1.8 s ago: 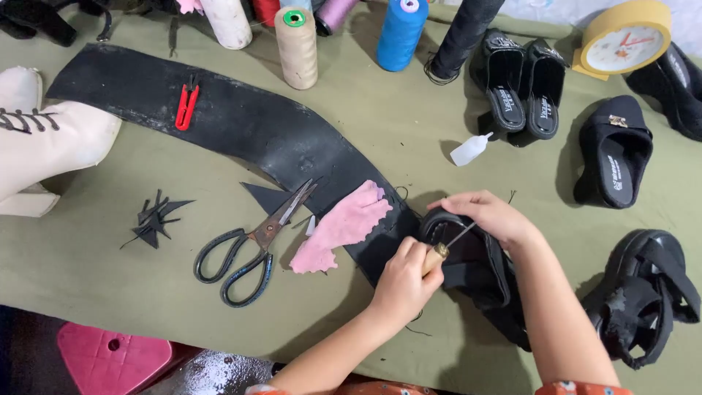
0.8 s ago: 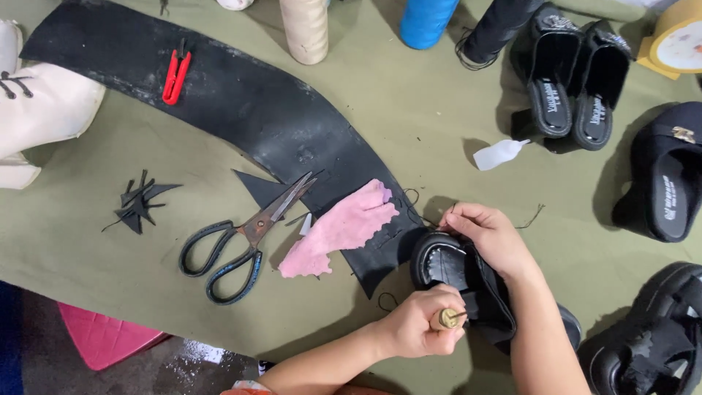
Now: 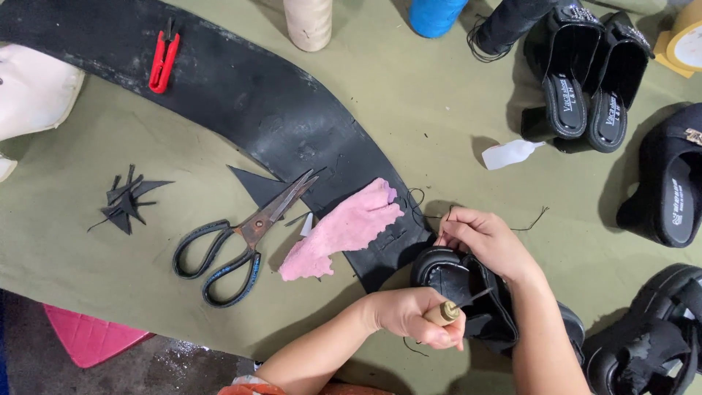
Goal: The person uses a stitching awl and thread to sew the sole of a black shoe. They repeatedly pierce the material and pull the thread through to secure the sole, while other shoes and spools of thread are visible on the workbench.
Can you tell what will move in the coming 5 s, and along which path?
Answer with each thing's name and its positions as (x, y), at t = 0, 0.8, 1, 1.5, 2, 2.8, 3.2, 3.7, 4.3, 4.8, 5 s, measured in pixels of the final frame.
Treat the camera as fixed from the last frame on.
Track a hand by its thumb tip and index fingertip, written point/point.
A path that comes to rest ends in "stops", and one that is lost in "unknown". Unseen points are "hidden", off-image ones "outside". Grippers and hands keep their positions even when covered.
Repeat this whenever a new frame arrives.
wooden-handled stitching awl: (449, 312) (443, 321) (445, 317) (266, 284) (404, 298) (461, 309) (458, 314) (458, 309) (463, 312) stops
black platform sandal: (488, 305) (491, 316) (491, 316) (499, 352) (525, 371) (546, 362) stops
black stitching thread: (451, 211) (459, 208) (461, 204) (478, 250) (485, 235) (471, 204) stops
left hand: (452, 342)/(436, 336) (436, 351)/(421, 344) (440, 351)/(424, 343) (290, 312)/(280, 317) (411, 311)/(399, 293) (471, 327)/(454, 291) (466, 329)/(453, 292) (464, 327)/(450, 291) (472, 329)/(457, 305) (464, 314)/(470, 313) (462, 309)/(469, 312)
right hand: (447, 223)/(446, 241) (452, 223)/(447, 238) (448, 217)/(446, 235) (460, 307)/(475, 260) (486, 306)/(501, 277) (495, 283)/(511, 263) (497, 286)/(512, 265) (496, 282)/(513, 264) (498, 280)/(515, 262) (493, 285)/(515, 262) (494, 286)/(515, 261)

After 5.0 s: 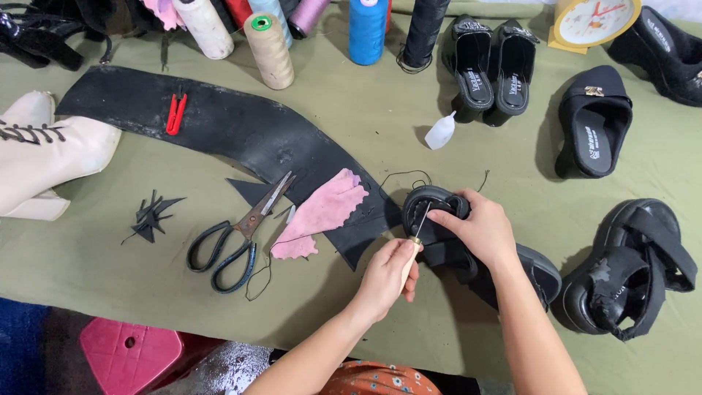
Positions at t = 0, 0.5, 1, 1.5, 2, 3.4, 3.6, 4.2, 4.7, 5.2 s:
wooden-handled stitching awl: (415, 242) (416, 245) (417, 245) (417, 244) (417, 233) (436, 212) (435, 211) (430, 207) (436, 204) (436, 201)
black platform sandal: (472, 259) (471, 260) (470, 259) (469, 260) (477, 260) (484, 259) stops
left hand: (411, 241)/(423, 250) (416, 246)/(419, 258) (415, 244)/(427, 246) (414, 244)/(428, 247) (420, 238)/(411, 240) (438, 223)/(420, 232) (435, 223)/(419, 231) (435, 199)/(429, 225) (440, 198)/(439, 223) (443, 200)/(443, 223)
right hand: (429, 214)/(450, 200) (430, 211)/(447, 207) (430, 210)/(447, 202) (430, 210)/(448, 204) (431, 218)/(448, 191) (437, 214)/(448, 195) (440, 215)/(451, 197) (442, 213)/(454, 199) stops

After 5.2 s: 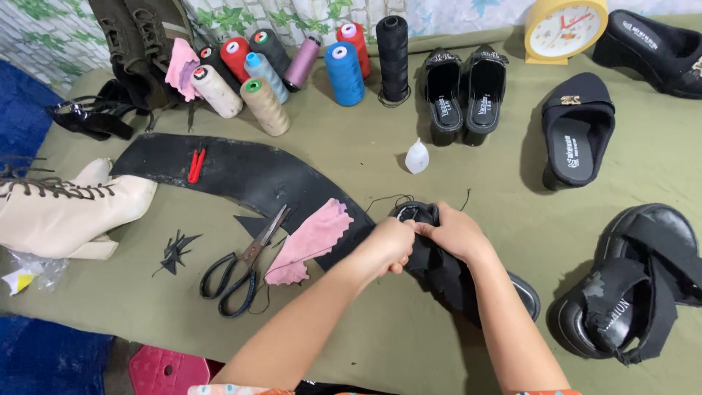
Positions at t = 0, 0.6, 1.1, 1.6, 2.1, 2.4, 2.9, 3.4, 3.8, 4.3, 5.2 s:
wooden-handled stitching awl: (403, 219) (411, 220) (413, 216) (383, 258) (379, 269) (379, 268) (383, 278) (384, 239) (401, 248) (407, 253) (360, 263)
black platform sandal: (452, 269) (453, 268) (453, 267) (442, 286) (419, 284) (412, 281) (403, 279) (387, 202) (400, 208) (403, 217) (402, 269)
left hand: (409, 218)/(412, 241) (410, 224)/(422, 235) (416, 219)/(412, 235) (386, 266)/(384, 260) (384, 278)/(381, 270) (382, 278)/(379, 269) (384, 285)/(382, 274) (371, 239)/(382, 238) (392, 250)/(396, 241) (396, 251)/(404, 241) (362, 272)/(364, 266)
right hand: (414, 227)/(433, 216) (416, 225)/(435, 211) (419, 225)/(437, 206) (404, 269)/(409, 238) (393, 270)/(400, 244) (386, 267)/(400, 244) (389, 280)/(401, 254) (420, 230)/(434, 195) (430, 233)/(439, 205) (426, 239)/(438, 205) (375, 194)/(357, 186)

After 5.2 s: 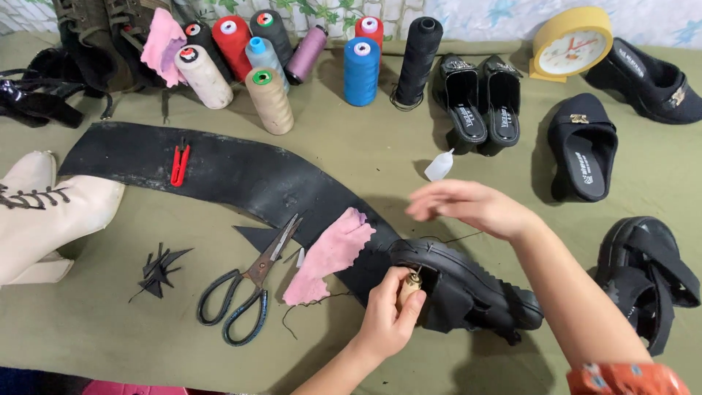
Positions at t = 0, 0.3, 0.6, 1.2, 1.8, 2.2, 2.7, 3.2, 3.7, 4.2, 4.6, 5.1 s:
wooden-handled stitching awl: (412, 282) (403, 281) (400, 276) (400, 277) (391, 265) (393, 261) (395, 255) stops
black platform sandal: (463, 289) (456, 289) (452, 281) (446, 280) (445, 274) (445, 272) (440, 267) stops
black stitching thread: (455, 238) (455, 238) (455, 238) (382, 230) (458, 177) (389, 154) (416, 158) (406, 176) (405, 186) (429, 197) (458, 176) (483, 171)
left hand: (419, 293)/(415, 284) (409, 291)/(407, 281) (408, 285)/(404, 275) (408, 285)/(405, 274) (398, 273)/(396, 267) (400, 269)/(397, 266) (404, 263)/(398, 262) (408, 261)/(402, 260) stops
right hand: (438, 211)/(412, 201) (389, 239)/(379, 245) (393, 229)/(359, 230) (375, 227)/(380, 238) (464, 170)/(482, 187) (404, 117)/(394, 135) (436, 106)/(433, 119) (415, 137)/(415, 151) (417, 185)/(412, 203) (461, 178)/(457, 161) (493, 162)/(498, 155) (528, 160)/(540, 155)

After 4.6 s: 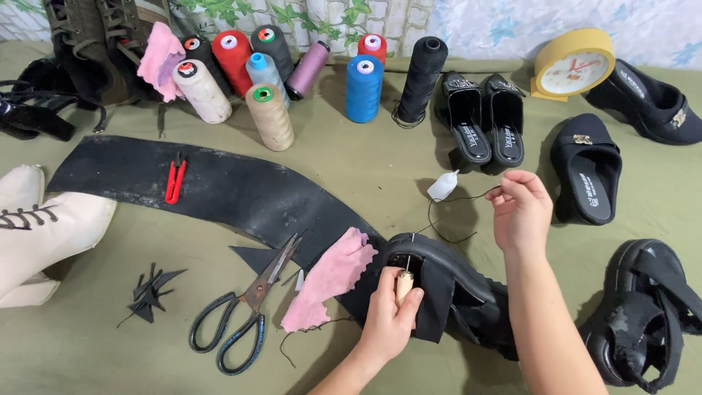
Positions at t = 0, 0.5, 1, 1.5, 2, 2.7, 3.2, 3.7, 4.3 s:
black stitching thread: (466, 197) (492, 193) (501, 211) (512, 197) (491, 243) (429, 236) (476, 206) (474, 194) (426, 204)
right hand: (503, 183)/(507, 177) (538, 182)/(551, 178) (545, 187)/(556, 185) (552, 169)/(567, 167) (512, 211)/(499, 211) (435, 238)/(439, 257) (492, 190)/(505, 214) (532, 141)/(525, 170) (427, 171)/(422, 187)

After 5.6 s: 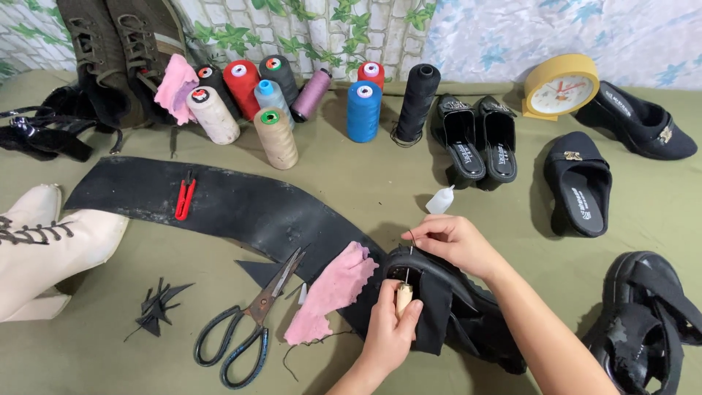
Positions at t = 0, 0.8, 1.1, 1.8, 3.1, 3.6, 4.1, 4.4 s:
black stitching thread: (412, 236) (413, 242) (443, 242) (414, 242) (321, 338) stops
left hand: (418, 301)/(409, 298) (419, 301)/(410, 297) (418, 301)/(408, 296) (416, 295)/(409, 292) (415, 283)/(417, 290) (413, 290)/(410, 287) (407, 288)/(419, 290) (412, 293)/(398, 281)
right hand: (416, 241)/(404, 239) (416, 246)/(403, 250) (414, 244)/(402, 248) (417, 238)/(411, 245) (423, 270)/(415, 260) (420, 266)/(418, 263) (417, 265)/(420, 263) (417, 264)/(434, 264)

